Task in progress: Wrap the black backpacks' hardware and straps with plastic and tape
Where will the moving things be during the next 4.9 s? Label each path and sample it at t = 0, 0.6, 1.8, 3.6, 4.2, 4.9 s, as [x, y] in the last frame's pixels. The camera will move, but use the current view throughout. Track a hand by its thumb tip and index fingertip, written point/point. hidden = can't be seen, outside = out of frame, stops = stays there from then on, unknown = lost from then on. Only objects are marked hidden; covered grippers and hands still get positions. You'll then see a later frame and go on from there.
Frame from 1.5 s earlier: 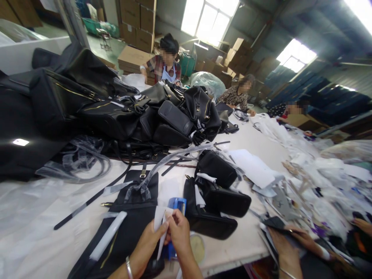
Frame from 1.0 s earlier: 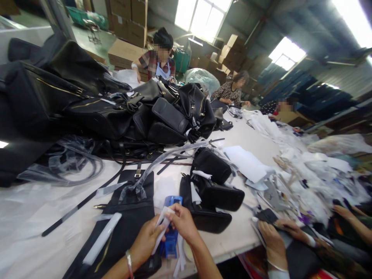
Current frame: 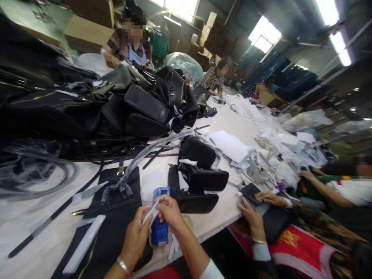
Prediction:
white wrapping strip: [151, 212] [157, 213] [144, 225] [143, 223] [148, 219] [145, 221]
left hand: [153, 214]/[154, 209] [156, 223]/[161, 215] [149, 218]/[143, 216] [148, 214]/[145, 215] [151, 222]/[147, 220] [152, 218]/[149, 218]
right hand: [156, 203]/[155, 202] [160, 208]/[159, 202] [166, 251]/[165, 256] [172, 255]/[172, 250] [158, 216]/[154, 221] [158, 214]/[155, 219]

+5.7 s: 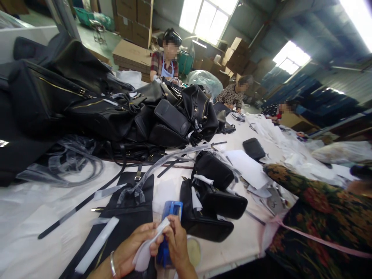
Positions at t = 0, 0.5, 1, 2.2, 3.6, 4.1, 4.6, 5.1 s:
white wrapping strip: [151, 243] [162, 232] [153, 241] [153, 245] [157, 245] [156, 247] [154, 248] [157, 247]
left hand: [159, 231]/[163, 231] [166, 237]/[163, 236] [152, 233]/[161, 240] [160, 243]/[161, 249] [163, 246]/[162, 253] [160, 249]/[158, 258] [159, 247]/[158, 255] [161, 247]/[157, 260]
right hand: [167, 225]/[165, 222] [167, 226]/[164, 225] [170, 227]/[169, 220] [162, 243]/[162, 244] [163, 241]/[163, 241] [174, 259]/[172, 264] [170, 277]/outside [179, 273]/[174, 277]

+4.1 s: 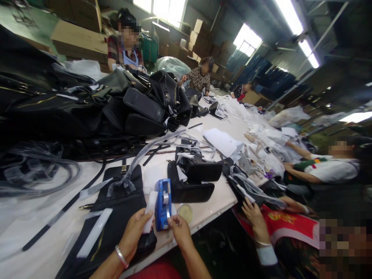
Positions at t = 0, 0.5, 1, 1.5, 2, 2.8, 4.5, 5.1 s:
black backpack with plastic-wrapped straps: [112, 221] [112, 221] [112, 221] [112, 221] [112, 221] [112, 221] [123, 204] [127, 212]
white wrapping strip: [150, 211] [149, 212] [152, 211] [153, 210] [154, 206] [145, 214] [135, 199] [135, 199]
left hand: [154, 211]/[154, 219] [153, 210]/[154, 217] [155, 209]/[153, 220] [159, 208]/[157, 214] [156, 203]/[155, 213] [147, 201]/[147, 211] [89, 218]/[96, 209] [116, 182]/[117, 186]
right hand: [169, 218]/[169, 223] [168, 231]/[170, 238] [173, 223]/[170, 227] [159, 211]/[155, 213] [160, 207]/[158, 196] [155, 208]/[148, 204] [122, 155]/[126, 157] [119, 162]/[121, 162]

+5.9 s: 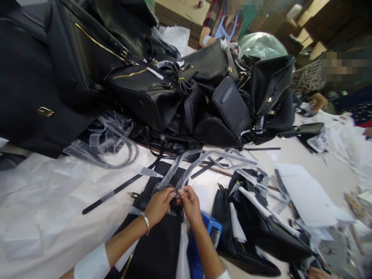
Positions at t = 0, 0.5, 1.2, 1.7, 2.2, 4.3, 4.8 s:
left hand: [174, 193]/[177, 192] [173, 192]/[175, 190] [172, 203]/[173, 206] [154, 191]/[157, 184] [159, 188]/[160, 186] unknown
right hand: [180, 191]/[180, 193] [179, 197]/[177, 192] [174, 209]/[175, 201] [174, 191]/[176, 188] [164, 194]/[163, 189] unknown

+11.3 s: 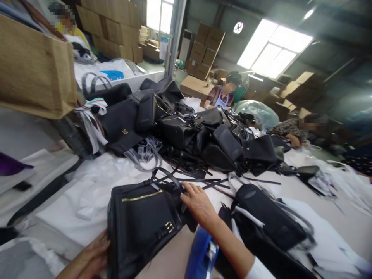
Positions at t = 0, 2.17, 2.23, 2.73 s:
black backpack with gold zipper: [146, 225] [210, 228] [207, 231] [177, 245]
left hand: [113, 237]/[119, 225] [197, 198]/[194, 184] [197, 200]/[195, 184] [194, 222]/[199, 218]
right hand: [185, 199]/[183, 198] [201, 198]/[201, 189] [202, 198]/[200, 188] [243, 176]/[235, 167]

